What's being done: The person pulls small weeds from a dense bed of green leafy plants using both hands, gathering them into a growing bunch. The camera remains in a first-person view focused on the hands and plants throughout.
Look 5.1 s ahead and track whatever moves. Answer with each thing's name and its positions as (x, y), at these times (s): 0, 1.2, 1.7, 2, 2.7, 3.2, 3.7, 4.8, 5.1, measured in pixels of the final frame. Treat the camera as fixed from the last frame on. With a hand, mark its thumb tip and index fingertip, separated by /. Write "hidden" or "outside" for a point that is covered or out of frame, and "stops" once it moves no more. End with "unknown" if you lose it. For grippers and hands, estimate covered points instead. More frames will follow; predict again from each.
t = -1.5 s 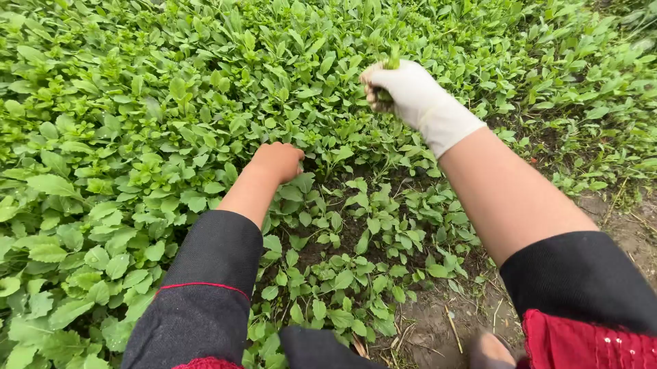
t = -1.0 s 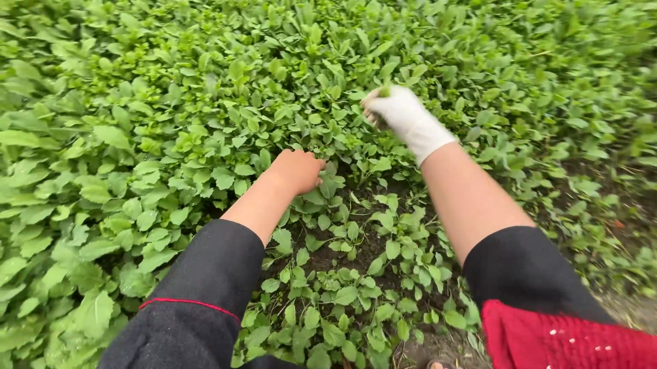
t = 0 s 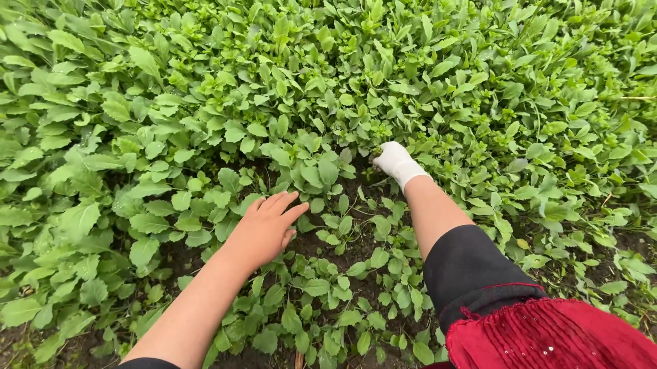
bunch of small green weeds: (376, 154) (378, 150) (418, 147) (408, 170) (412, 155) (402, 150) (409, 147) (422, 115) (425, 127)
left hand: (292, 231)/(304, 208) (290, 213)/(296, 191) (307, 208)/(314, 187) (323, 202)/(332, 183) (315, 206)/(324, 185) (305, 209)/(312, 189) (301, 210)/(309, 190) (322, 197)/(330, 179) (327, 201)/(345, 185)
right hand: (375, 162)/(377, 158) (368, 155)/(368, 157) (405, 148)/(406, 152) (401, 176)/(408, 183) (414, 165)/(413, 165) (402, 156)/(400, 152) (409, 135)/(414, 138) (412, 114)/(412, 116) (414, 126)/(412, 129)

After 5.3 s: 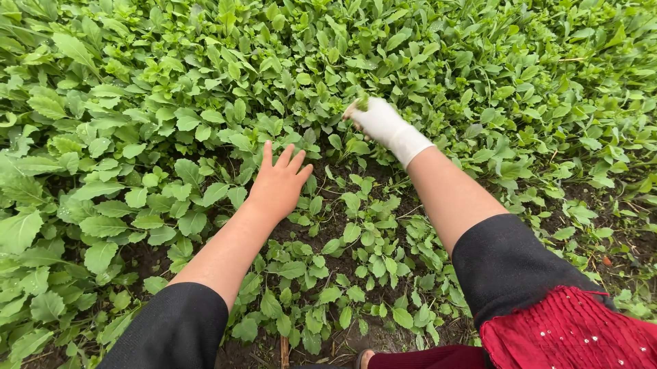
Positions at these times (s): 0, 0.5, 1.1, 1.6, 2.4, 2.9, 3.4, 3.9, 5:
bunch of small green weeds: (360, 109) (364, 163) (366, 148) (361, 151) (360, 154) (369, 150) (365, 150) (363, 152) (382, 140)
left hand: (292, 185)/(310, 169) (281, 198)/(288, 178) (284, 197)/(290, 177) (283, 198)/(290, 178) (283, 199)/(289, 178) (289, 197)/(295, 177) (285, 198)/(292, 178) (284, 198)/(291, 177) (292, 194)/(299, 175)
right hand: (352, 113)/(351, 117) (373, 171)/(373, 175) (363, 157)/(366, 151) (353, 171)/(366, 163) (359, 166)/(368, 162) (371, 168)/(374, 163) (362, 163)/(367, 162) (365, 160)/(371, 161) (367, 141)/(366, 134)

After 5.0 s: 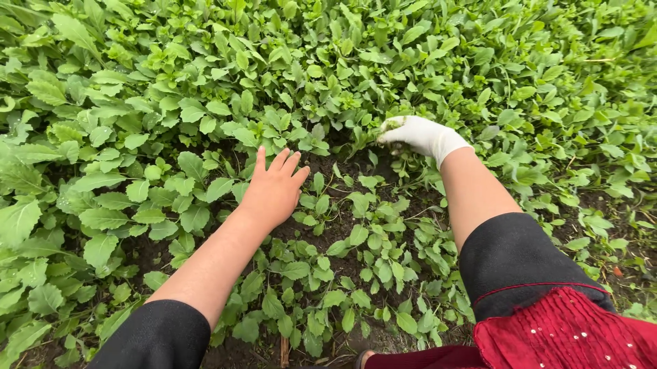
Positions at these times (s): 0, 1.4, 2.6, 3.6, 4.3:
bunch of small green weeds: (394, 137) (324, 201) (332, 200) (342, 138) (324, 170)
left hand: (298, 191)/(306, 171) (286, 221)/(296, 214) stops
right hand: (379, 138)/(378, 131) (325, 212)/(323, 199) (337, 214)/(335, 204) (334, 151)/(329, 155) (319, 182)/(320, 182)

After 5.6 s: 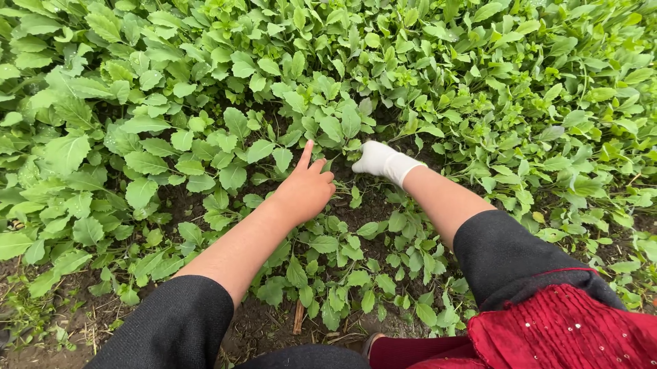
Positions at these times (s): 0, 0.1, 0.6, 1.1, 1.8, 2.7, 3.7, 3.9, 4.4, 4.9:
bunch of small green weeds: (356, 152) (361, 150) (374, 137) (360, 161) (358, 162) (398, 137) (416, 108) (401, 120) (368, 136) (368, 128)
left hand: (320, 194)/(327, 189) (320, 194)/(328, 190) (321, 195)/(329, 191) (320, 195)/(329, 191) (318, 195)/(328, 190) (325, 195)/(332, 190) (350, 163)/(363, 159) (364, 178)/(371, 166) (330, 168)/(326, 154) (325, 175)/(325, 159)
right hand: (351, 173)/(358, 167) (355, 167)/(360, 159) (364, 152)/(368, 147) (361, 171)/(356, 162) (359, 176)/(352, 167) (387, 147)/(389, 145) (404, 117)/(407, 125) (391, 129)/(391, 130) (369, 142)/(378, 133) (368, 135)/(371, 140)

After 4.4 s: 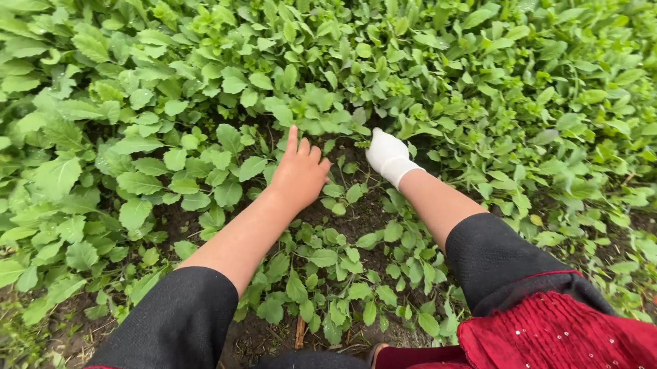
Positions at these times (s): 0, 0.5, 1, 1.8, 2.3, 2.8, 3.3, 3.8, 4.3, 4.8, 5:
bunch of small green weeds: (364, 144) (365, 135) (339, 151) (328, 145) (329, 141) (330, 141) (307, 141) (298, 132) (314, 124) (315, 116) (313, 121)
left hand: (328, 178)/(324, 164) (324, 185)/(323, 169) (319, 187)/(323, 173) (317, 187)/(316, 169) (315, 188)/(314, 167) (315, 193)/(311, 168) (319, 198)/(314, 171) (312, 198)/(310, 175) stops
right hand: (367, 149)/(375, 139) (365, 142)/(368, 147) (333, 156)/(339, 150) (333, 151)/(332, 145) (337, 147)/(334, 140) (327, 149)/(327, 146) (305, 146)/(310, 144) (293, 150)/(303, 148) (302, 143)/(310, 129) (306, 130)/(309, 124) (310, 143)/(309, 134)

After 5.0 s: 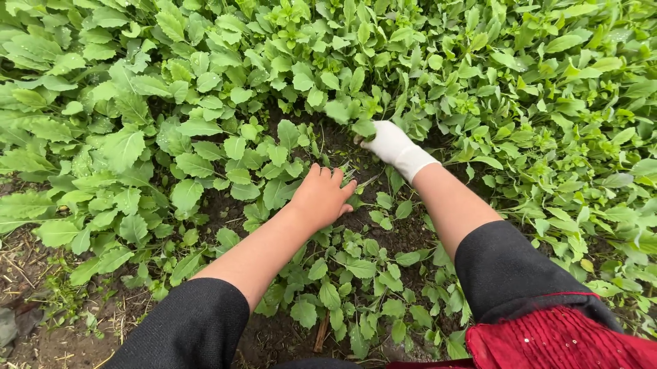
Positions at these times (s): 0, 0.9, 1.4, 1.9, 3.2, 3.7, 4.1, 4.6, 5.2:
bunch of small green weeds: (363, 127) (361, 129) (365, 115) (359, 121) (343, 114) (342, 118) (364, 98) (412, 84) (378, 99)
left hand: (353, 208)/(352, 183) (350, 205)/(349, 183) (351, 206)/(350, 182) (353, 205)/(352, 181) (350, 206)/(351, 183) (351, 206)/(351, 182) (356, 201)/(354, 178) (366, 196)/(362, 170) (295, 155)/(315, 134)
right hand: (357, 148)/(357, 139) (364, 161)/(347, 150) (357, 129)/(361, 116) (348, 146)/(347, 146) (337, 118)/(340, 113) (338, 123)/(341, 121) (358, 98)/(355, 104) (405, 75)/(401, 78) (371, 102)/(364, 100)

